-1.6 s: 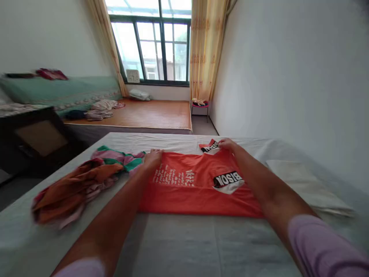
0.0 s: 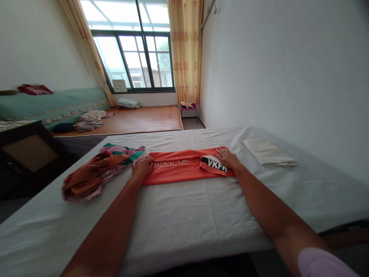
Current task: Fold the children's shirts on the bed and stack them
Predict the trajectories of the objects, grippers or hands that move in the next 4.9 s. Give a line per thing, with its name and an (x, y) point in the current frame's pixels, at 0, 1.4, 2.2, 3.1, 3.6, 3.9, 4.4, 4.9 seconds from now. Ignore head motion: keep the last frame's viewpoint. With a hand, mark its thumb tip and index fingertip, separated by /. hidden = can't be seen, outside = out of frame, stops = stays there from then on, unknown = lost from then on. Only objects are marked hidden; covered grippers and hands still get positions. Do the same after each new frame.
red shirt with white lettering: (186, 166) (189, 166) (188, 166) (202, 165) (206, 164) stops
left hand: (153, 162)/(155, 160) (154, 162)/(154, 160) (153, 161)/(149, 163) (176, 149)/(176, 149) (188, 145)/(186, 147) (196, 163)/(194, 156) (200, 168)/(197, 158) (200, 169)/(200, 161)
right hand: (216, 153)/(216, 150) (213, 159)/(210, 154) (213, 160)/(210, 156) (220, 153)/(216, 152) (220, 153)/(215, 152) (217, 156)/(213, 155) (214, 157)/(212, 156) (203, 168)/(199, 166)

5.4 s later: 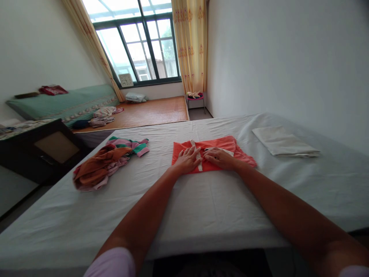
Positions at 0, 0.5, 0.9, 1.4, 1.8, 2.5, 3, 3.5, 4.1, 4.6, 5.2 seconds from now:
red shirt with white lettering: (209, 155) (209, 155) (206, 156) (186, 156) (205, 156) (207, 157) (202, 157) (202, 157) (201, 155) (204, 154) (247, 126)
left hand: (201, 159)/(200, 148) (180, 151)/(175, 146) (179, 151)/(172, 144) (157, 149)/(159, 142) (195, 144)/(198, 142) (197, 144)/(200, 139) (198, 155)/(199, 147) (190, 150)/(185, 143) (193, 144)/(190, 143) (194, 150)/(194, 143) (187, 146)/(188, 144)
right hand: (207, 158)/(203, 160) (209, 155)/(205, 157) (219, 144)/(215, 144) (222, 144)/(218, 143) (223, 144)/(219, 143) (214, 144)/(208, 139) (203, 152)/(200, 146) (208, 152)/(206, 144) (207, 156)/(202, 152) (210, 150)/(212, 137) (251, 121)/(250, 118)

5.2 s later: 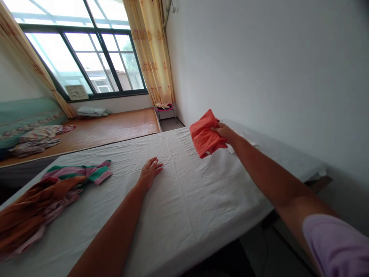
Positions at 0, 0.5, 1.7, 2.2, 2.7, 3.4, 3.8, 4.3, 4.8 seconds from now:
red shirt with white lettering: (206, 135) hidden (239, 149) stops
orange cartoon-print shirt: (32, 212) (32, 212) (55, 165) (158, 153) (189, 156) (189, 155) (177, 151) (155, 122) (164, 166)
light pink shirt: (37, 235) (37, 235) (37, 235) (37, 235) (81, 215) outside stops
left hand: (157, 161)/(158, 159) (161, 163)/(162, 161) (48, 143)/(59, 145) (130, 137)/(133, 134) (111, 186)/(112, 185) (166, 167)/(168, 167) (88, 144)/(87, 148) (80, 110)/(77, 112) (107, 184)/(109, 182)

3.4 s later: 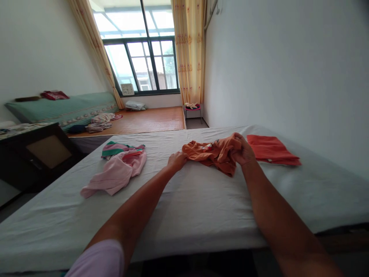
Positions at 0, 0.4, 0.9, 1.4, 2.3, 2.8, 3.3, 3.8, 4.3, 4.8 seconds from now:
orange cartoon-print shirt: (212, 152) (203, 145) (186, 117) (187, 157) (187, 161) (177, 191) (176, 191) (184, 185) (195, 161) (183, 141)
left hand: (188, 160)/(190, 159) (137, 127)/(136, 129) (135, 101)/(133, 102) (144, 160)/(144, 159) (154, 164)/(160, 164) (154, 219)/(162, 211) (161, 236)/(167, 232) (170, 220)/(171, 222) (149, 122)/(149, 128) (147, 140)/(150, 141)
right hand: (236, 138)/(237, 135) (265, 126)/(260, 125) (224, 95)/(226, 92) (228, 150)/(229, 149) (217, 178)/(215, 178) (214, 169)/(214, 163) (223, 160)/(224, 161) (232, 145)/(232, 146) (224, 119)/(227, 118) (227, 141)/(229, 135)

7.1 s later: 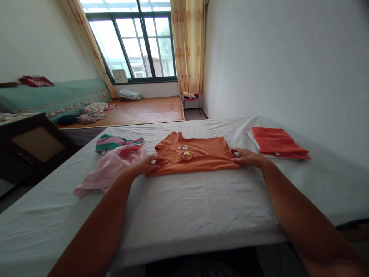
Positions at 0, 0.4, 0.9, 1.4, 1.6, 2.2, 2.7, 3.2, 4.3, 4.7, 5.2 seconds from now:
left hand: (161, 167)/(164, 160) (179, 165)/(182, 159) (168, 159)/(164, 154) (165, 141)/(164, 140) (169, 140)/(167, 137) (160, 153)/(163, 151) (154, 159)/(159, 160) (165, 171)/(167, 166) (172, 155)/(176, 152) (163, 160)/(166, 153) (162, 159)/(159, 151)
right hand: (232, 161)/(230, 154) (207, 166)/(199, 161) (222, 156)/(222, 150) (218, 140)/(218, 135) (218, 140)/(217, 140) (230, 149)/(230, 148) (234, 149)/(229, 150) (204, 155)/(201, 151) (207, 153)/(203, 153) (224, 153)/(221, 149) (215, 155)/(213, 152)

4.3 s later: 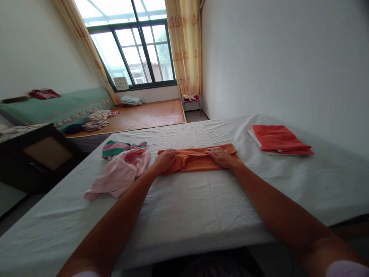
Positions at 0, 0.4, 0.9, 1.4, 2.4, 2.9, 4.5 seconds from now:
orange cartoon-print shirt: (196, 160) (196, 160) (196, 160) (195, 161) (218, 155) (224, 156) (281, 136)
left hand: (175, 157)/(179, 154) (166, 162)/(169, 156) (165, 162)/(162, 154) (165, 162)/(159, 153) (215, 145)/(218, 140) (219, 137)/(219, 134) (209, 162)/(210, 156)
right hand: (209, 154)/(205, 153) (226, 153)/(223, 148) (217, 155)/(214, 152) (219, 147)/(214, 144) (243, 139)/(237, 137) (245, 136)/(237, 132) (283, 136)/(286, 137)

